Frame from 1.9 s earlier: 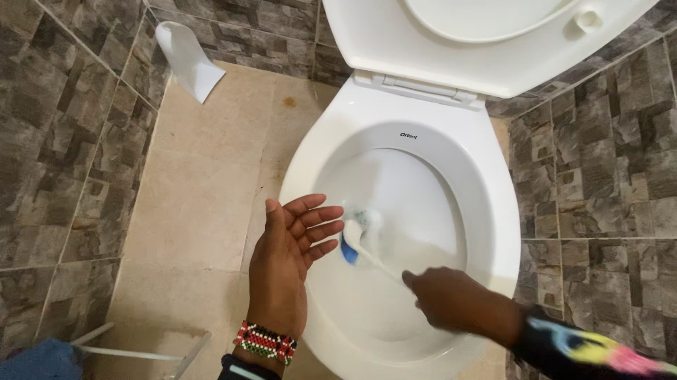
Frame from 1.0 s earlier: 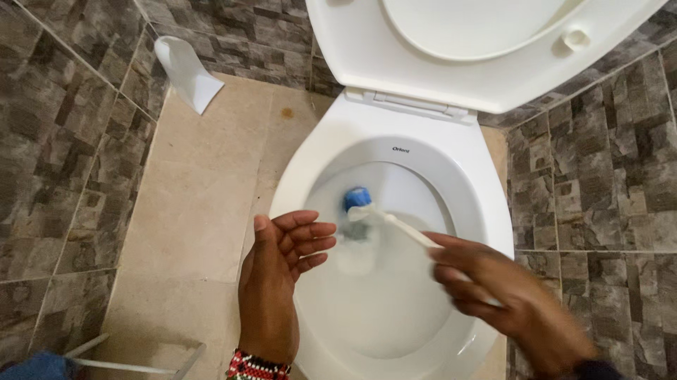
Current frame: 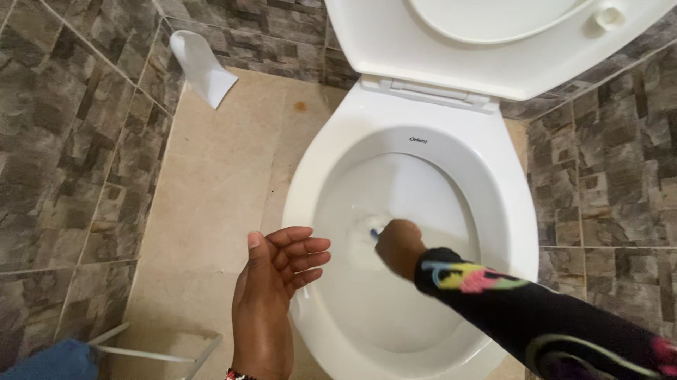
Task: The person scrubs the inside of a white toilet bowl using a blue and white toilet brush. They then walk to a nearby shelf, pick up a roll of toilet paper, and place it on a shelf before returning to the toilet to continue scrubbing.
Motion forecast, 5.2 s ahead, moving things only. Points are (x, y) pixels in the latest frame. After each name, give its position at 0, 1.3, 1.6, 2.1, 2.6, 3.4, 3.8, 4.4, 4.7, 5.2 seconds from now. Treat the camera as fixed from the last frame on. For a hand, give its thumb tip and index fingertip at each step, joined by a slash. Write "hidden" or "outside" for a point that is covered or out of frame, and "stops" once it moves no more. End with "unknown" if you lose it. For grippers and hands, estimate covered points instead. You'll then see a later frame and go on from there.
blue and white toilet brush: (376, 233) (410, 219) (383, 225) (416, 268) (436, 283) (405, 247) (410, 267) (366, 218) (358, 229) (370, 320)
left hand: (246, 233)/(308, 232) (236, 260)/(303, 253) (243, 255)/(309, 254) (226, 269)/(305, 264) (256, 307)/(345, 284) (253, 355)/(326, 317) (234, 341)/(315, 292) (204, 264)/(305, 239) (196, 173)/(304, 178) (197, 147)/(302, 161)
right hand: (404, 256)/(405, 254) (462, 250)/(468, 235) (427, 248)/(426, 247) (498, 278)/(476, 265) (505, 302)/(494, 287) (421, 267)/(420, 264) (457, 312)/(440, 296) (374, 290)/(380, 271) (363, 313)/(371, 276) outside/(383, 351)

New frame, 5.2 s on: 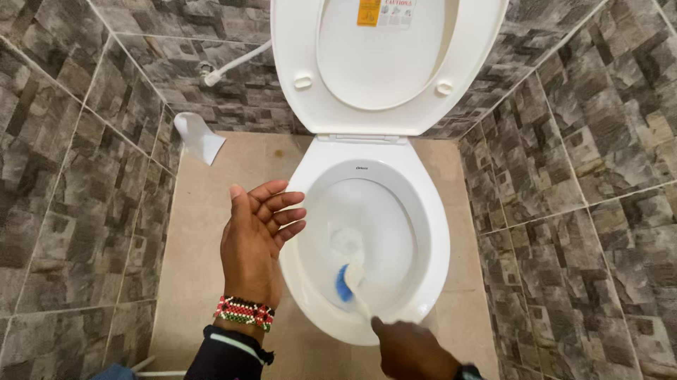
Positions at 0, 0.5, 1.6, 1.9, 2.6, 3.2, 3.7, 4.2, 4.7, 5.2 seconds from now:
blue and white toilet brush: (357, 294) (333, 239) (370, 228) (382, 210) (355, 217) (356, 247) (374, 225) hidden hidden hidden
left hand: (233, 188)/(283, 188) (259, 193)/(280, 189) (292, 175)/(310, 216) (270, 199)/(290, 238) (250, 232)/(276, 270) (234, 245)/(266, 283) (231, 258)/(264, 306) (7, 121)/(154, 133) unknown
right hand: (375, 346)/(370, 317) (353, 303)/(354, 281) (385, 232)/(392, 232) (418, 205)/(414, 206) (386, 220)/(379, 221) (419, 246)/(398, 232) (423, 194)/(416, 188) (479, 91)/(443, 82) unknown

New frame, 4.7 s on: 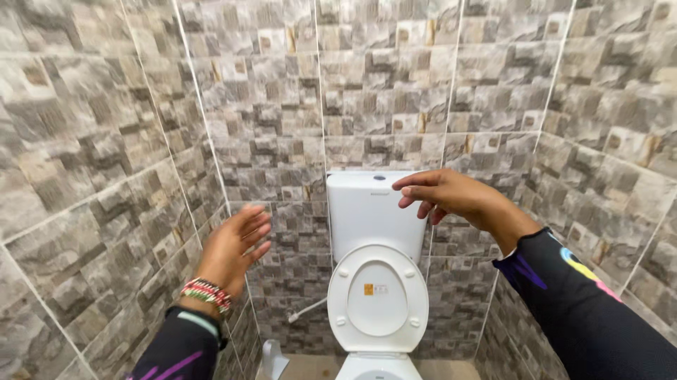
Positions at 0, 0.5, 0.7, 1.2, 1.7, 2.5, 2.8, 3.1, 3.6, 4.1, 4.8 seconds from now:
left hand: (246, 209)/(263, 209) (143, 28)/(227, 68) (116, 71)/(205, 86) (52, 166)/(126, 142) (31, 196)/(80, 167) (24, 221)/(48, 170) outside unknown
right hand: (407, 191)/(398, 187) (590, 34)/(527, 58) (651, 5)/(561, 34) outside/(621, 4) outside (638, 40)/(612, 32) (429, 77)/(417, 57) (112, 71)/(65, 90) unknown

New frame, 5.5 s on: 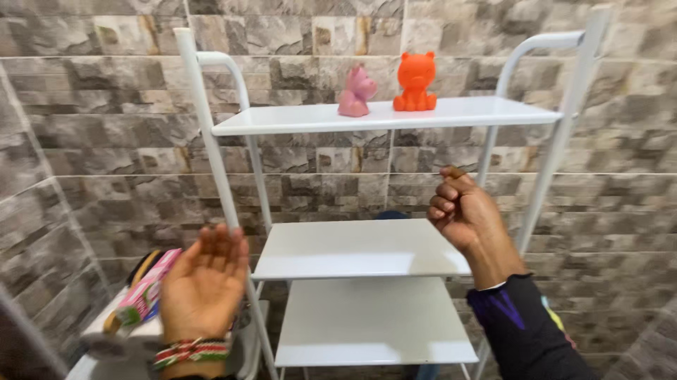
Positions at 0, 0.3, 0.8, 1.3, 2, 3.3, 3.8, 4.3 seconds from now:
left hand: (196, 242)/(205, 233) (219, 248)/(226, 238) (348, 257)/(355, 250) (503, 293)/(510, 287) (236, 286)/(240, 272) unknown
right hand: (446, 176)/(446, 172) (465, 197)/(465, 195) outside outside (508, 225)/(524, 227) (83, 268)/(69, 275) outside unknown

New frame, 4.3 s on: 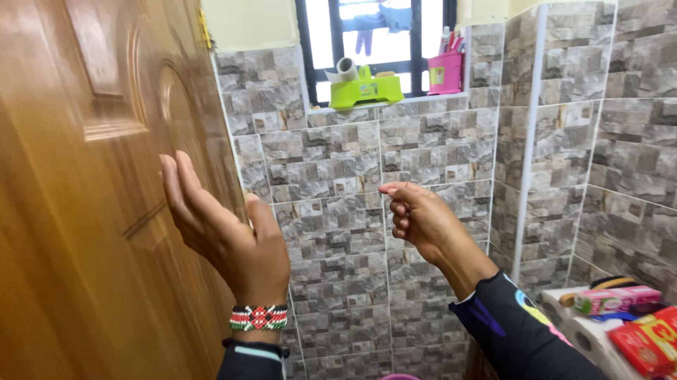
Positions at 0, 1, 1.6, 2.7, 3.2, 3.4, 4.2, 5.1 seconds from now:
nearly used-up toilet paper roll: (345, 70) (345, 70) (345, 70) (477, 171) (563, 244) (537, 242) (524, 223) (494, 270)
brown wooden door: (100, 190) (169, 125) (169, 125) hidden hidden hidden hidden hidden
left hand: (249, 198)/(179, 155) (288, 154)/(278, 135) (324, 123)/(322, 112) (434, 178)/(445, 174) (514, 238)/(536, 242) (516, 234)/(542, 249) (525, 230)/(535, 237) (512, 246)/(516, 264)
right hand: (393, 190)/(385, 192) (367, 117)/(363, 119) (369, 92)/(367, 87) (513, 187)/(513, 191) (633, 258)/(610, 275) (585, 269)/(583, 278) (611, 283)/(631, 277) (640, 315)/(633, 309)

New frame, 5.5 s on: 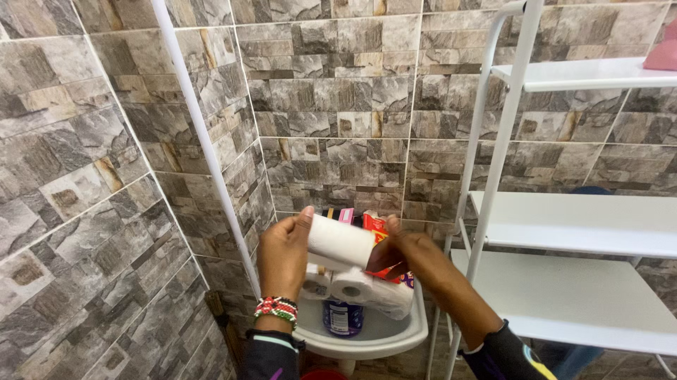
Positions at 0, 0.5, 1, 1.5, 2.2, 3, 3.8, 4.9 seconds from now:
nearly used-up toilet paper roll: (340, 242) (356, 229) (370, 229) (377, 226) (358, 238) (262, 310) (342, 248) (292, 309)
left hand: (311, 211)/(315, 228) (327, 215)/(340, 225) (344, 205)/(351, 221) (364, 221)/(366, 217) (347, 250)/(347, 228) (245, 254)/(264, 267) (309, 242)/(324, 248) (282, 252)/(296, 261)
right hand: (396, 221)/(380, 266) (381, 225)/(385, 236) (399, 230)/(379, 232) (404, 214)/(385, 222) (372, 227)/(360, 230) (420, 221)/(404, 221) (368, 259)/(363, 254) (419, 229)/(411, 226)

